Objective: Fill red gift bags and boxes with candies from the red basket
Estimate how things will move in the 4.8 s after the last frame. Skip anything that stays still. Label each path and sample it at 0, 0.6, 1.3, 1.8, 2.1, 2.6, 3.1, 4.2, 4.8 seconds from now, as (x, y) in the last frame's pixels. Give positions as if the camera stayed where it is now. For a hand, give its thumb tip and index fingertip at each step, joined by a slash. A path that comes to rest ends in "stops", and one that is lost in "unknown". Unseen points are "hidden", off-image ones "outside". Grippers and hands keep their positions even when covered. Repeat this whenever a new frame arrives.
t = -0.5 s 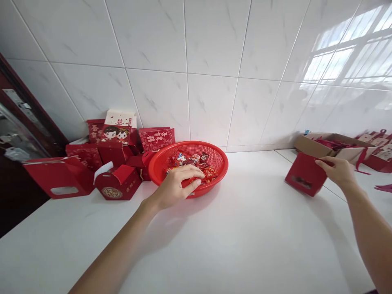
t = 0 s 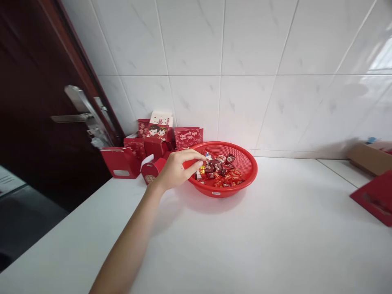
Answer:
red gift bag with window: (359, 194) (348, 196) hidden hidden hidden hidden hidden hidden hidden
small red gift box with white interior: (153, 171) (156, 173) (179, 209) (225, 240) (229, 246) (231, 244) (224, 244) (220, 226) (220, 226)
left hand: (202, 161)/(205, 162) (158, 158)/(157, 157) (173, 194)/(176, 196) (225, 212)/(234, 210) (216, 234)/(232, 211) (215, 246)/(232, 204) (213, 245)/(221, 206) (212, 176)/(214, 172) (210, 167)/(214, 164)

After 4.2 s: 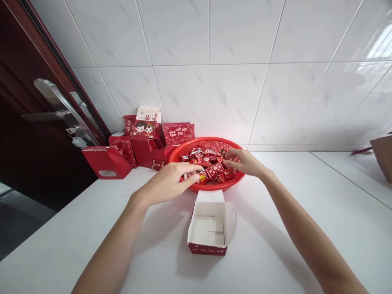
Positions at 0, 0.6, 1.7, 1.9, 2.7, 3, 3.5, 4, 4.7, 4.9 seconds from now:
bunch of red wrapped candies: hidden hidden (209, 152) (209, 154) (211, 152) (212, 153) (213, 156) (213, 155) (221, 152) (222, 152)
left hand: (200, 174)/(204, 170) (202, 165)/(206, 161) (202, 155)/(204, 146) (204, 154)/(207, 150) (206, 155)/(210, 155) (209, 158)/(210, 155) (209, 158)/(212, 153) (211, 158)/(212, 159) (202, 161)/(206, 160) (205, 168)/(207, 164)
right hand: (223, 164)/(225, 164) (218, 160)/(219, 157) (216, 165)/(215, 161) (213, 159)/(214, 161) (215, 157)/(218, 157) (214, 156)/(217, 158) (215, 154)/(219, 156) (213, 154)/(217, 154) (218, 148)/(223, 151) (217, 148)/(222, 151)

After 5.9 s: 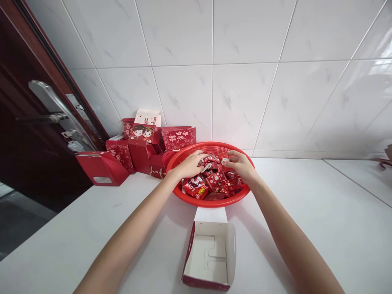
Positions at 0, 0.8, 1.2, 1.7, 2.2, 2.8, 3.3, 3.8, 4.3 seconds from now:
bunch of red wrapped candies: (225, 162) (212, 154) (216, 157) (215, 155) (234, 149) (224, 156) (218, 158) stops
left hand: (202, 166)/(209, 156) (205, 151)/(207, 158) (212, 162)/(214, 155) (212, 160)/(209, 143) (213, 189)/(218, 187) (213, 158)/(214, 156) (219, 163)/(215, 161) (220, 166)/(213, 158) (220, 166)/(212, 157)
right hand: (220, 163)/(223, 155) (212, 175)/(213, 175) (216, 159)/(213, 165) (217, 157)/(214, 158) (232, 144)/(232, 147) (219, 154)/(219, 153) (213, 158)/(216, 155) (212, 161)/(215, 156) (212, 164)/(214, 156)

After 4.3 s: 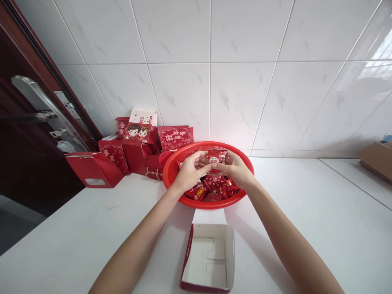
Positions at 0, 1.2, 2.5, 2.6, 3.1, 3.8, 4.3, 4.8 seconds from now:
left hand: (219, 166)/(211, 157) (216, 167)/(216, 164) (204, 154)/(204, 151) (207, 157)/(204, 150) (212, 163)/(212, 157) (215, 162)/(208, 151) stops

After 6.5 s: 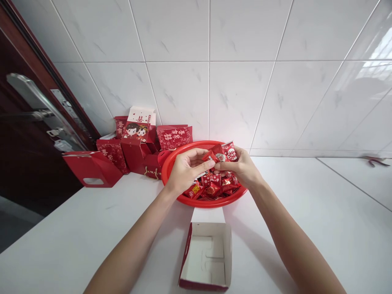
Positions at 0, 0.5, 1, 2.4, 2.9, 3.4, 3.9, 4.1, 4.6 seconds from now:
bunch of red wrapped candies: (224, 154) (223, 153) (222, 154) (220, 156) (220, 156) (222, 156) (232, 151) stops
left hand: (220, 164)/(215, 156) (214, 159)/(209, 153) (215, 161)/(208, 153) (210, 154)/(206, 154) (209, 153)/(204, 154) (212, 155)/(208, 155) (213, 189)/(218, 171) (214, 192)/(214, 183) (201, 163)/(198, 154)
right hand: (214, 167)/(218, 158) (215, 165)/(217, 156) (214, 165)/(214, 156) (215, 160)/(210, 153) (211, 167)/(210, 156) (212, 165)/(213, 156) (223, 154)/(227, 152) stops

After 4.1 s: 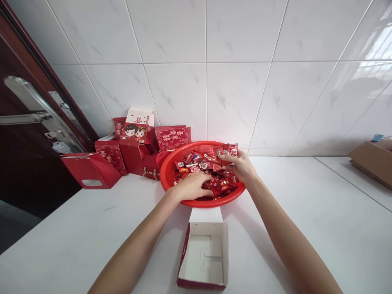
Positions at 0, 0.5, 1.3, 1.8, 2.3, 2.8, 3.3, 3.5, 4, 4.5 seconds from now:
red candy with gold label: hidden hidden (196, 163) (200, 160) (205, 158) (207, 161) (208, 160) (209, 160) (209, 161) (206, 158)
left hand: (212, 193)/(213, 183) (199, 163)/(196, 154) (198, 171)/(198, 164) (203, 164)/(200, 153) (208, 164)/(204, 154) (210, 166)/(206, 157) (208, 165)/(206, 157) (207, 160)/(204, 158) (208, 163)/(203, 160) (206, 158)/(200, 156)
right hand: (219, 156)/(223, 152) (219, 157)/(223, 152) (217, 159)/(221, 154) (216, 160)/(218, 155) (216, 161)/(215, 156) (216, 161)/(217, 155) stops

